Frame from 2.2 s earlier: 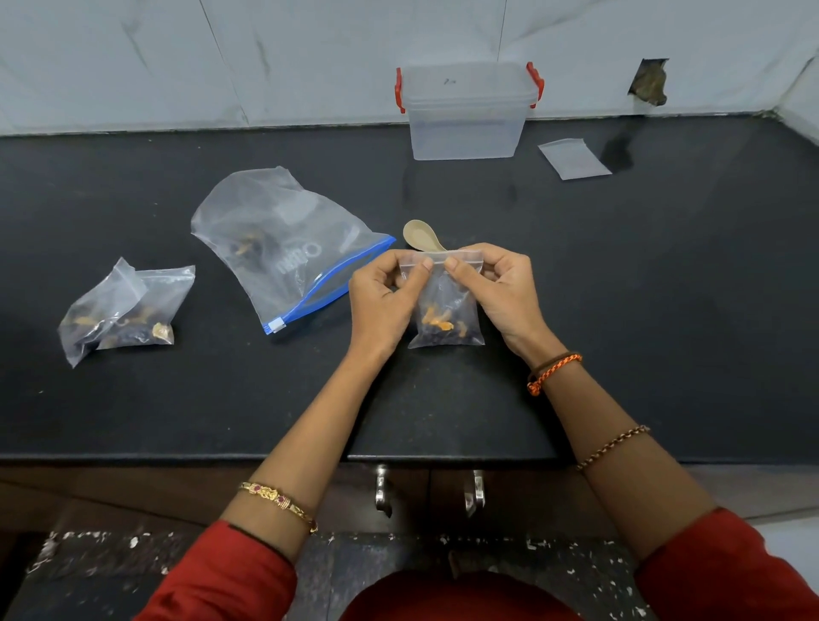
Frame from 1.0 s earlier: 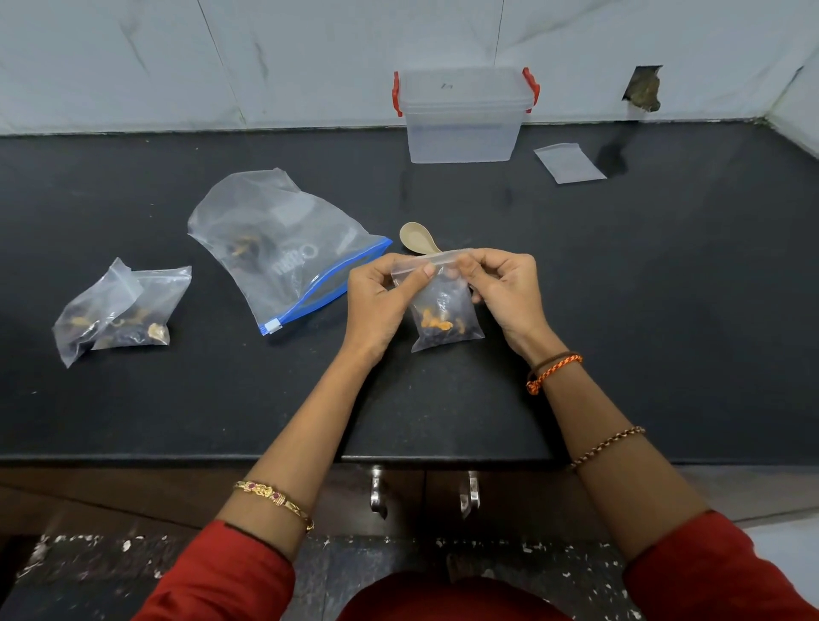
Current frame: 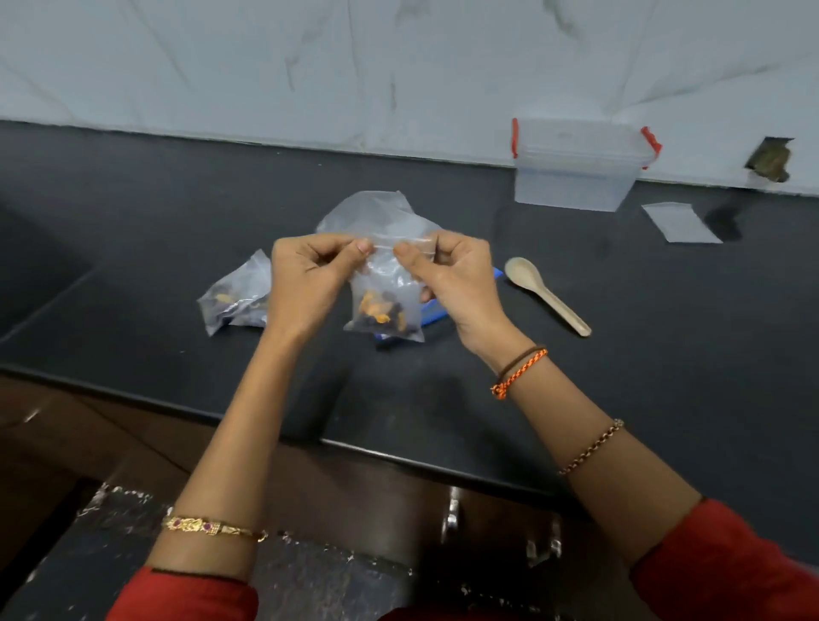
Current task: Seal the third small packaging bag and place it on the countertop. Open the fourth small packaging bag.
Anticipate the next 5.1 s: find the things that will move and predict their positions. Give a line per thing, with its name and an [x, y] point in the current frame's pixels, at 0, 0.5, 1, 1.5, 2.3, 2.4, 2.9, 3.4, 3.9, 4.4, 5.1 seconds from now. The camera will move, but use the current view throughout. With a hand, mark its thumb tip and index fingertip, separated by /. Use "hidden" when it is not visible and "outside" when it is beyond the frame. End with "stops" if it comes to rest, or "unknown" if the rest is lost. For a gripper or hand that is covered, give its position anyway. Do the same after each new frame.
small zip bag with orange and dark pieces: [388, 291] [215, 300] [228, 294] [221, 297] stops
small clear zip bag: [681, 223] [681, 223] [681, 223] [681, 223] [642, 232] [632, 237] [632, 235] [582, 243] [527, 287] [534, 273] [519, 277]
left hand: [368, 242]/[370, 228] [213, 250]/[211, 271] [224, 243]/[228, 245] [337, 206]/[342, 205] [684, 223]/[678, 216] [682, 220]/[671, 215] [686, 211]/[650, 202] [642, 204]/[654, 218] [573, 249]/[577, 257] [616, 316]/[568, 227] [609, 307]/[613, 272]
right hand: [394, 249]/[399, 262] [247, 283]/[255, 298] [247, 263]/[267, 270] [396, 208]/[393, 233] [732, 227]/[726, 225] [719, 220]/[722, 217] [701, 216]/[710, 213] [667, 228]/[671, 222] [614, 265]/[599, 260] [589, 264]/[596, 272] [566, 271]/[563, 256]

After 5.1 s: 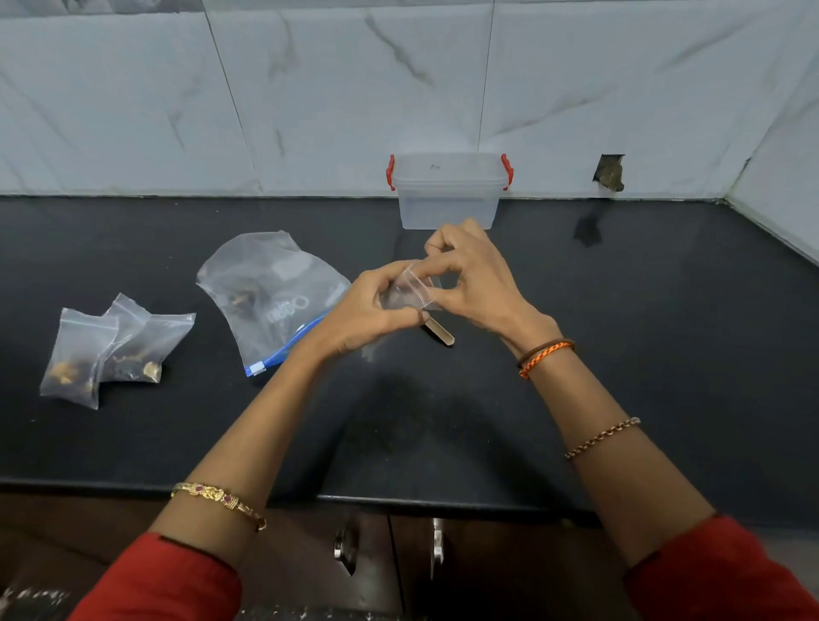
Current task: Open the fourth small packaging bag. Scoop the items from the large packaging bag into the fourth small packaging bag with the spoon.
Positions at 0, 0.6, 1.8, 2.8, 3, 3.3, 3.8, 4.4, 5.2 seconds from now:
small clear zip bag: [404, 297] [374, 301] [247, 298] [230, 246] [232, 210] [231, 229] [216, 310] [208, 306] [275, 341]
large clear bag with blue zipper: [269, 297] [269, 297] [286, 277] [293, 307] [300, 287] [303, 296] [284, 284] [282, 289] [278, 290]
beige spoon: [433, 325] [433, 325] [327, 303] [302, 311] [311, 311] [316, 310] [276, 338] [318, 322] [382, 331]
left hand: [434, 316]/[441, 284] [401, 331]/[377, 273] [299, 306]/[281, 295] [251, 254]/[239, 258] [258, 216]/[246, 214] [262, 234]/[243, 226] [264, 306]/[262, 301] [254, 303]/[243, 296] [280, 343]/[269, 302]
right hand: [402, 289]/[399, 275] [423, 280]/[417, 272] [333, 310]/[346, 327] [322, 319]/[325, 332] [329, 322]/[332, 334] [335, 321]/[335, 334] [290, 339]/[300, 352] [340, 311]/[336, 325] [427, 309]/[423, 325]

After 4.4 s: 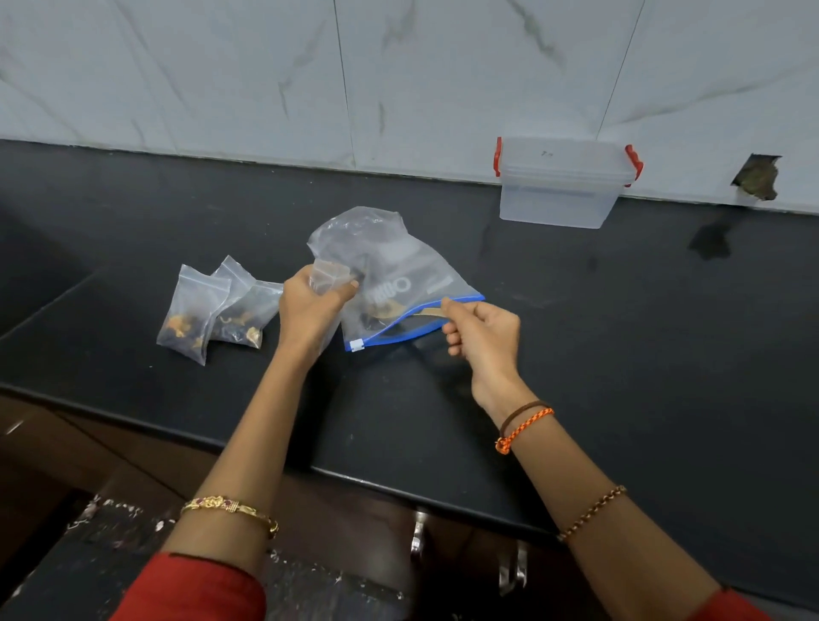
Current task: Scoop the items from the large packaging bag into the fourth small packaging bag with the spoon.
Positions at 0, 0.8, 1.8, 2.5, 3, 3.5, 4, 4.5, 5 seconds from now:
small clear zip bag: [330, 284] [381, 320] [422, 330] [378, 325] [344, 313] [329, 308] [303, 298] [299, 295] [314, 299]
large clear bag with blue zipper: [386, 271] [391, 274] [391, 274] [391, 274] [392, 276] [371, 267] [368, 265] [363, 264] [369, 265]
beige spoon: [422, 311] [490, 331] [435, 320] [488, 330] [441, 321] [388, 307] [362, 309] [365, 309] [395, 308]
left hand: [356, 282]/[348, 274] [379, 327]/[371, 284] [469, 340]/[439, 311] [371, 333]/[368, 292] [344, 312]/[328, 285] [355, 308]/[345, 288] [329, 296]/[318, 276] [331, 291]/[312, 272] [339, 299]/[328, 278]
right hand: [445, 303]/[441, 318] [542, 313]/[539, 331] [435, 300]/[430, 301] [544, 311]/[541, 323] [460, 321]/[460, 333] [390, 313]/[399, 311] [367, 312]/[375, 326] [380, 306]/[380, 319] [415, 308]/[413, 322]

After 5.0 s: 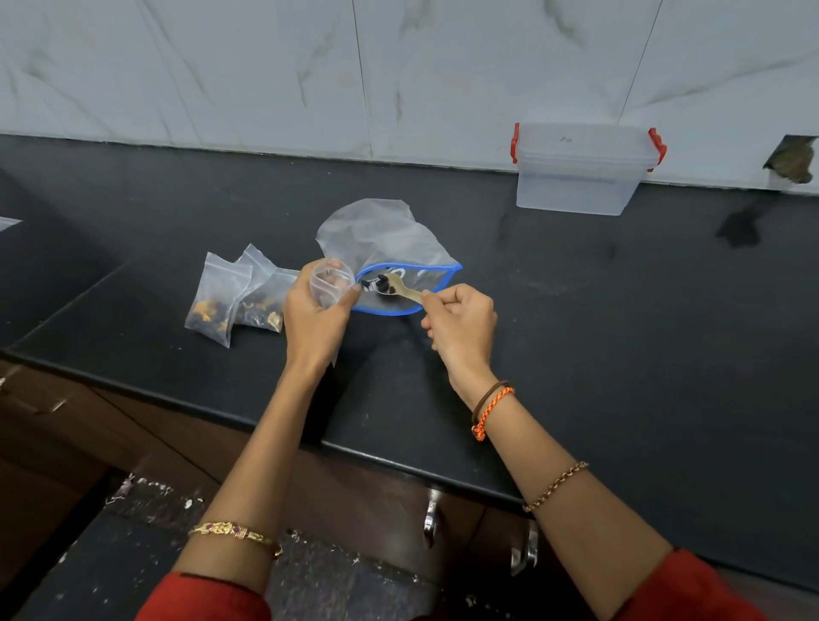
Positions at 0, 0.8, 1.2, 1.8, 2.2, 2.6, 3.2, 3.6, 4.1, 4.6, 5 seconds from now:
small clear zip bag: [331, 284] [339, 294] [369, 299] [415, 301] [404, 296] [388, 302] [344, 280] [322, 277] [323, 269] [328, 275] [336, 281]
beige spoon: [409, 293] [423, 297] [473, 305] [460, 278] [429, 285] [475, 287] [405, 288] [363, 302] [389, 295] [392, 314] [415, 303]
left hand: [355, 284]/[345, 263] [365, 297]/[351, 275] [391, 303]/[373, 276] [441, 307]/[417, 272] [427, 303]/[410, 271] [402, 313]/[379, 272] [378, 279]/[367, 262] [356, 280]/[345, 260] [356, 273]/[346, 251] [361, 278]/[351, 257] [371, 286]/[356, 264]
right hand: [429, 294]/[427, 307] [448, 299]/[451, 311] [515, 296]/[518, 306] [489, 252]/[498, 265] [448, 270]/[452, 274] [520, 278]/[522, 293] [407, 283]/[416, 292] [368, 305]/[378, 317] [403, 296]/[401, 308] [400, 314]/[405, 325] [432, 304]/[433, 315]

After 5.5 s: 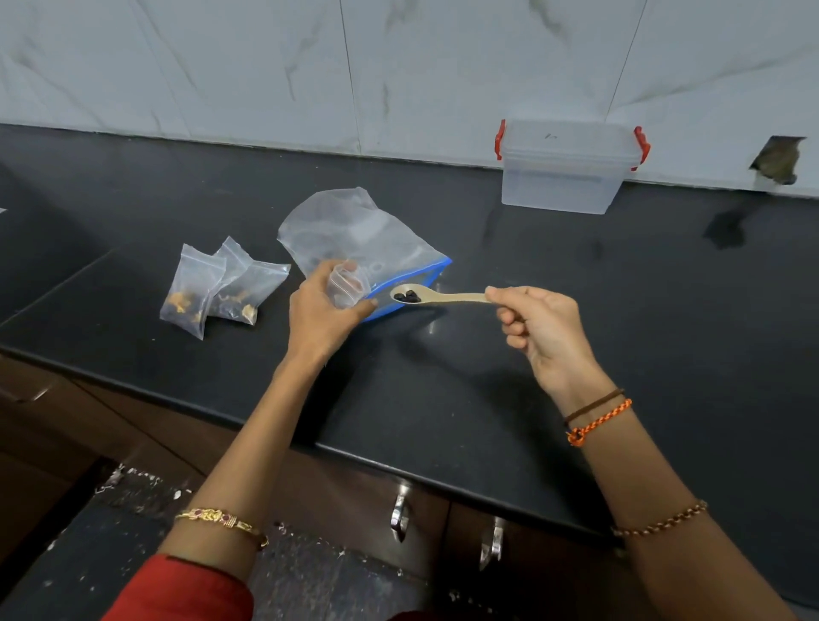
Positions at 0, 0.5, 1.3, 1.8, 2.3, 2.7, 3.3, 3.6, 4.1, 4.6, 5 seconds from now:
small clear zip bag: [346, 287] [385, 302] [357, 302] [315, 287] [297, 271] [291, 264] [301, 265] [302, 262] [281, 260] [316, 211] [306, 240]
large clear bag with blue zipper: [361, 243] [361, 243] [361, 243] [355, 244] [355, 248] [353, 245] [356, 248] [356, 242] [360, 255] [374, 247] [372, 257]
beige spoon: [449, 297] [413, 283] [470, 279] [402, 292] [341, 300] [345, 290] [367, 296] [359, 278] [371, 274] [379, 274] [393, 280]
left hand: [375, 300]/[354, 266] [420, 313]/[395, 273] [356, 310]/[349, 276] [337, 290]/[325, 269] [331, 276]/[319, 253] [328, 269]/[315, 248] [335, 267]/[322, 245] [336, 269]/[325, 246] [327, 262]/[310, 243] [346, 214]/[337, 202] [340, 254]/[322, 233]
right hand: [483, 291]/[490, 301] [428, 262]/[436, 276] [519, 267]/[518, 278] [427, 293]/[423, 301] [348, 310]/[352, 323] [352, 294]/[351, 304] [372, 300]/[375, 318] [367, 282]/[364, 291] [379, 283]/[379, 306] [374, 285]/[379, 310] [404, 294]/[387, 289]

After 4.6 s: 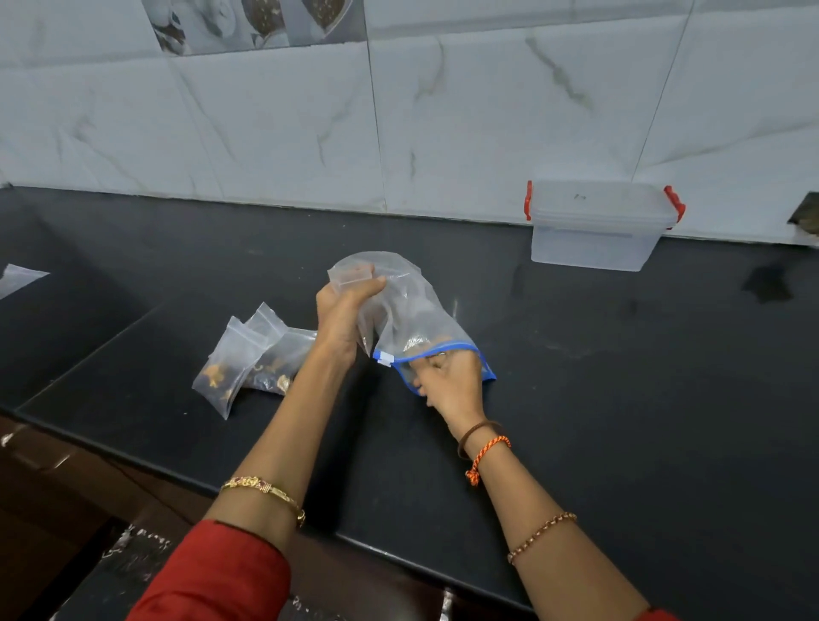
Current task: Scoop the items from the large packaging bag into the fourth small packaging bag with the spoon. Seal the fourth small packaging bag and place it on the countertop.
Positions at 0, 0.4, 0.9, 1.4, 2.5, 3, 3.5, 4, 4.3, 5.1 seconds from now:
small clear zip bag: [354, 282] [343, 309] [366, 334] [427, 366] [495, 377] [482, 351] [499, 371] [536, 374] [565, 388] [577, 409]
large clear bag with blue zipper: [409, 312] [407, 322] [406, 332] [383, 326] stops
beige spoon: [417, 343] [433, 351] [490, 372] [517, 373] [523, 349] [549, 333] [596, 365] [597, 378] hidden hidden
left hand: [384, 284]/[376, 272] [376, 322]/[359, 302] [397, 340]/[373, 318] [429, 368]/[416, 332] [524, 394]/[510, 363] [515, 364]/[496, 328] [551, 340]/[520, 316] [503, 301]/[555, 352] [541, 315]/[552, 339] [554, 366]/[560, 377]
right hand: [412, 354]/[419, 382] [444, 364]/[428, 361] [517, 360]/[512, 377] [566, 353]/[560, 370] [539, 301]/[532, 335] [588, 288]/[576, 299] [654, 360]/[646, 371] [664, 361]/[672, 359] [576, 394]/[577, 386] [588, 371]/[581, 372]

